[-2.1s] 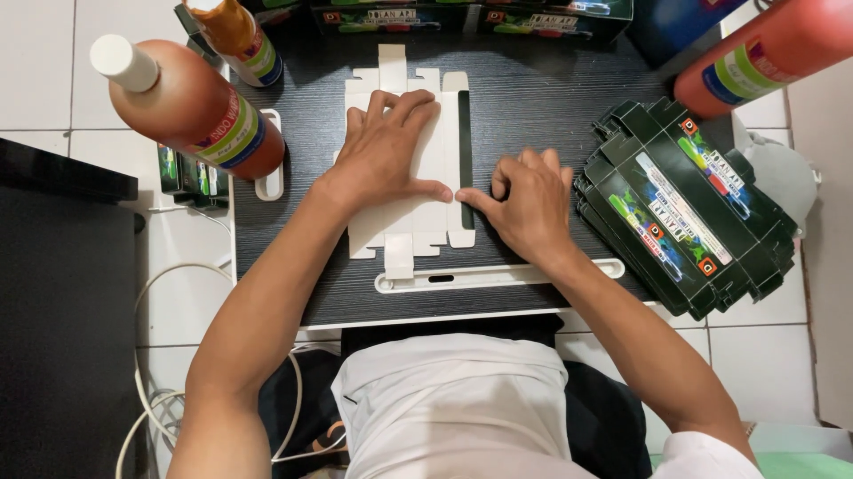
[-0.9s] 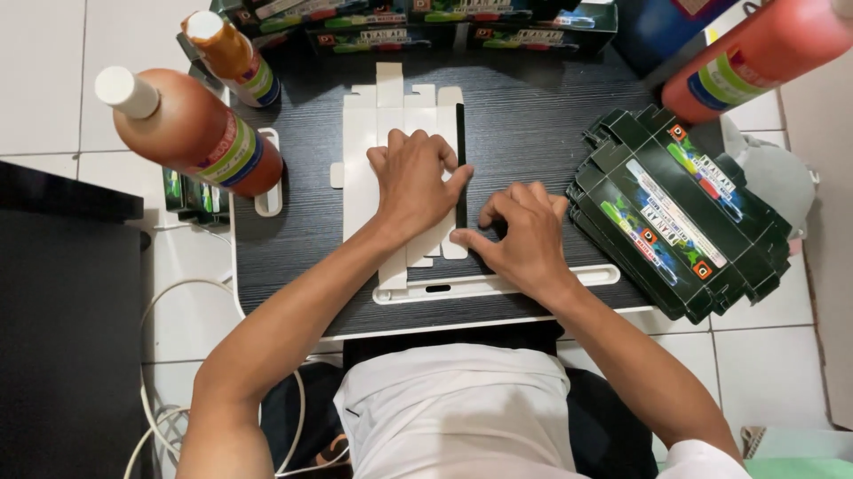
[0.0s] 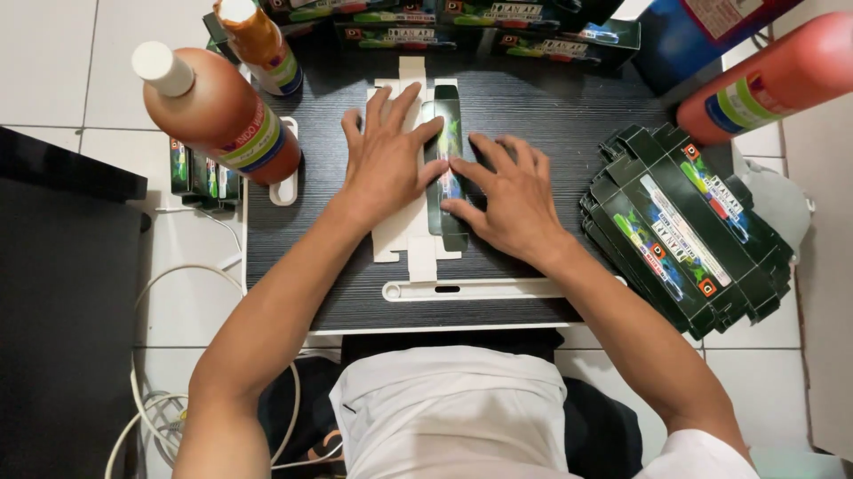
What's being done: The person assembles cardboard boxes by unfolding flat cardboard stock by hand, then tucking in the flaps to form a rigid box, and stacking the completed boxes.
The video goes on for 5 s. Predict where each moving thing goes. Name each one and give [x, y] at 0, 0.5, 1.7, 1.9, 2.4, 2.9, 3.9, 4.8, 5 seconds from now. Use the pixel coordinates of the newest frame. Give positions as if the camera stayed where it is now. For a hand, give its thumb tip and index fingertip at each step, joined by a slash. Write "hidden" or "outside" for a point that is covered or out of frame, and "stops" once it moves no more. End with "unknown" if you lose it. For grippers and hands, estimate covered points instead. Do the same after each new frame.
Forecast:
left hand: [444, 164]/[437, 124] [452, 180]/[445, 122] [453, 180]/[444, 116] [451, 177]/[444, 113] [455, 172]/[444, 111] [452, 192]/[443, 107] [451, 208]/[444, 105] [453, 209]/[446, 106] [459, 207]/[447, 106]
right hand: [446, 205]/[452, 163] [457, 98]/[487, 112] [459, 164]/[496, 171] [463, 183]/[501, 186] [464, 214]/[497, 205] [467, 226]/[493, 203] [457, 149]/[488, 131] [460, 87]/[494, 106] [460, 87]/[493, 110]

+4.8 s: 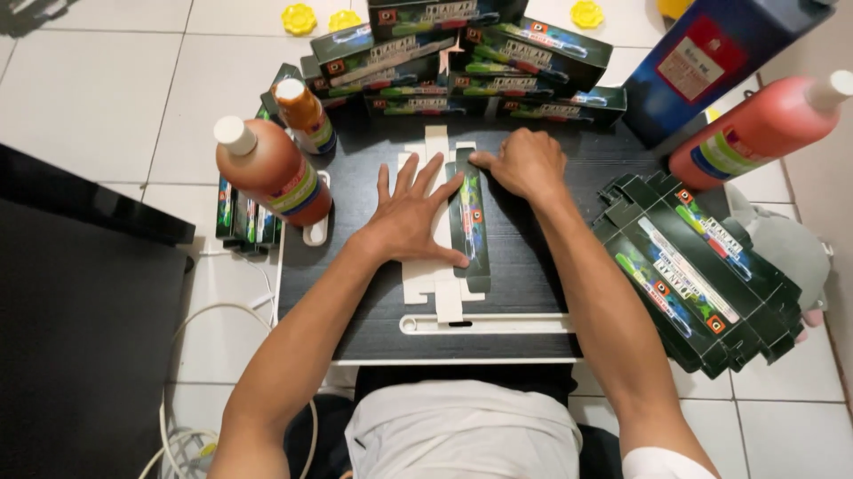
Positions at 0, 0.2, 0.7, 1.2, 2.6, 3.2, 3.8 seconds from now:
right hand: [472, 160]/[504, 175] [473, 160]/[503, 179] [470, 159]/[500, 172] [468, 176]/[498, 188] [478, 268]/[514, 275] [472, 164]/[503, 177] [471, 206]/[498, 216]

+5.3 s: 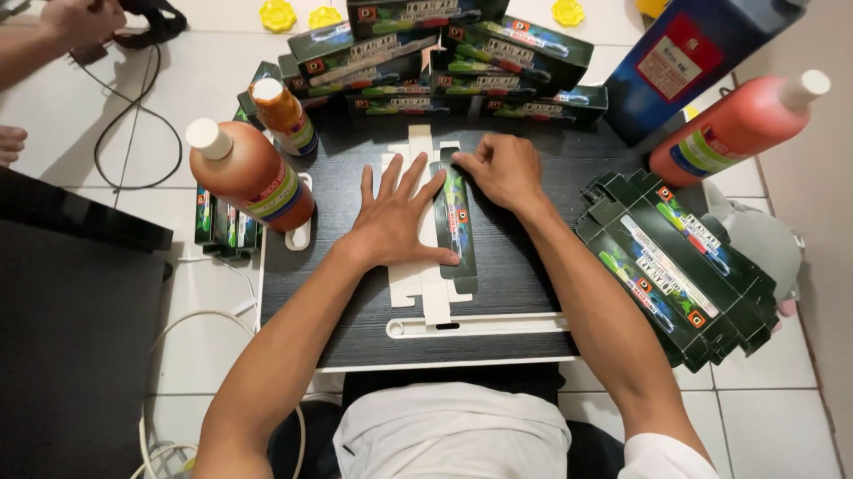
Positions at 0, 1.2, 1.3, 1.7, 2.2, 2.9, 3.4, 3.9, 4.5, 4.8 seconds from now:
left hand: [460, 261]/[441, 174] [459, 259]/[440, 177] [459, 260]/[440, 177] [457, 260]/[438, 175] [461, 251]/[439, 172] [458, 254]/[440, 176] [457, 251]/[440, 174] [454, 259]/[439, 173] [458, 254]/[441, 163] [460, 212]/[432, 158]
right hand: [457, 161]/[480, 172] [463, 244]/[497, 255] [463, 257]/[498, 267] [466, 277]/[501, 282] [460, 219]/[487, 218] [456, 160]/[488, 171] [455, 183]/[483, 189] [460, 251]/[491, 254] [458, 252]/[478, 226] [458, 252]/[467, 217]

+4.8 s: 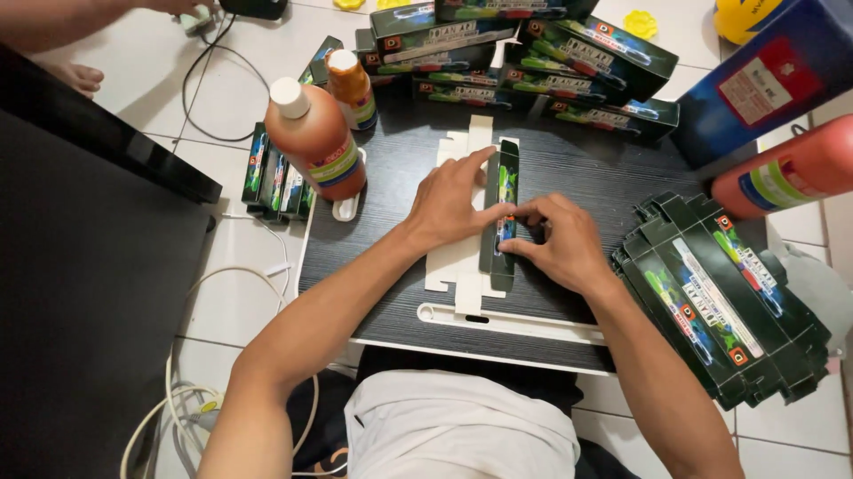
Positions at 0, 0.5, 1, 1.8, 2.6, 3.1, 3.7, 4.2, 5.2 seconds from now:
dark green printed cardboard box blank with white inside: [476, 216] [491, 215] [486, 219] [489, 213] stops
left hand: [512, 210]/[491, 151] [497, 193]/[489, 151] [499, 188]/[480, 174] [495, 215]/[495, 176] [495, 245]/[494, 177] [499, 241]/[498, 177] [502, 243]/[497, 178] [501, 243]/[497, 177] [497, 258]/[496, 176]
right hand: [502, 251]/[516, 216] [511, 218]/[531, 181] [488, 223]/[509, 177] [512, 199]/[522, 182] [515, 164]/[542, 175] [513, 189]/[539, 199] [512, 236]/[541, 246] [509, 283]/[541, 278] [507, 265]/[542, 253]

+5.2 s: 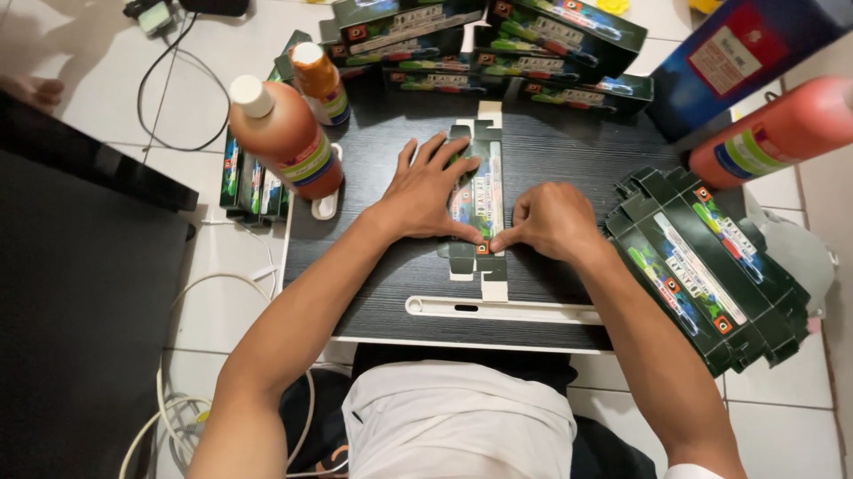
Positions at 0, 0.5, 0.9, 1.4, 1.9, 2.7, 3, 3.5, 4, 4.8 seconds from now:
left hand: [483, 246]/[476, 163] [484, 245]/[477, 164] [482, 246]/[476, 163] [483, 246]/[477, 162] [481, 246]/[475, 163] [484, 244]/[474, 164] [485, 243]/[475, 162] [485, 244]/[476, 164] [470, 171]/[445, 120] [484, 174]/[484, 163]
right hand: [493, 252]/[527, 238] [492, 223]/[520, 196] [488, 185]/[519, 181] [495, 163]/[517, 169] [499, 137]/[514, 161] [492, 174]/[521, 185] [493, 188]/[525, 204] [497, 258]/[534, 267] [494, 216]/[515, 204] [530, 176]/[536, 155]

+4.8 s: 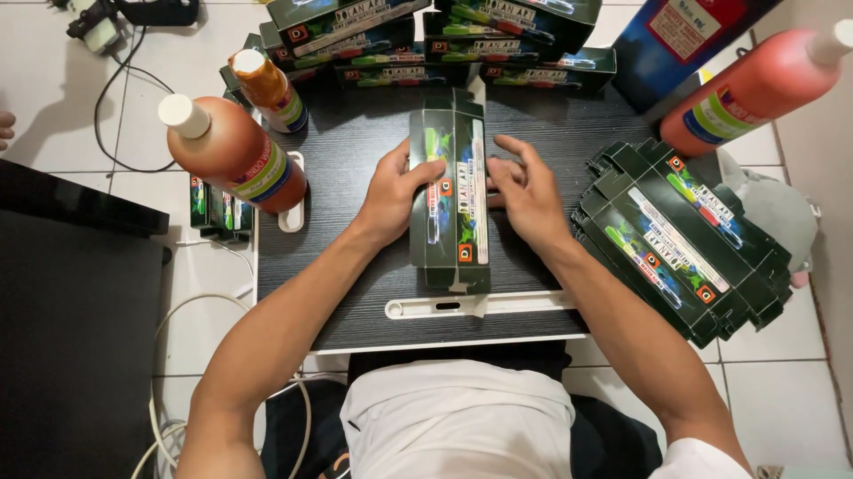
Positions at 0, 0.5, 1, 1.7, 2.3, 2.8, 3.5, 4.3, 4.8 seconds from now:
left hand: [443, 166]/[443, 154] [447, 169]/[443, 158] [459, 200]/[454, 141] [459, 214]/[448, 158] [464, 210]/[447, 155] [465, 211]/[447, 156] [468, 245]/[450, 152] [465, 246]/[450, 150] [455, 254]/[457, 153]
right hand: [494, 162]/[500, 140] [483, 169]/[503, 132] [466, 172]/[488, 131] [463, 131]/[493, 140] [465, 179]/[497, 185] [474, 235]/[511, 239] [475, 251]/[498, 226] [471, 210]/[493, 185] [465, 167]/[497, 159]

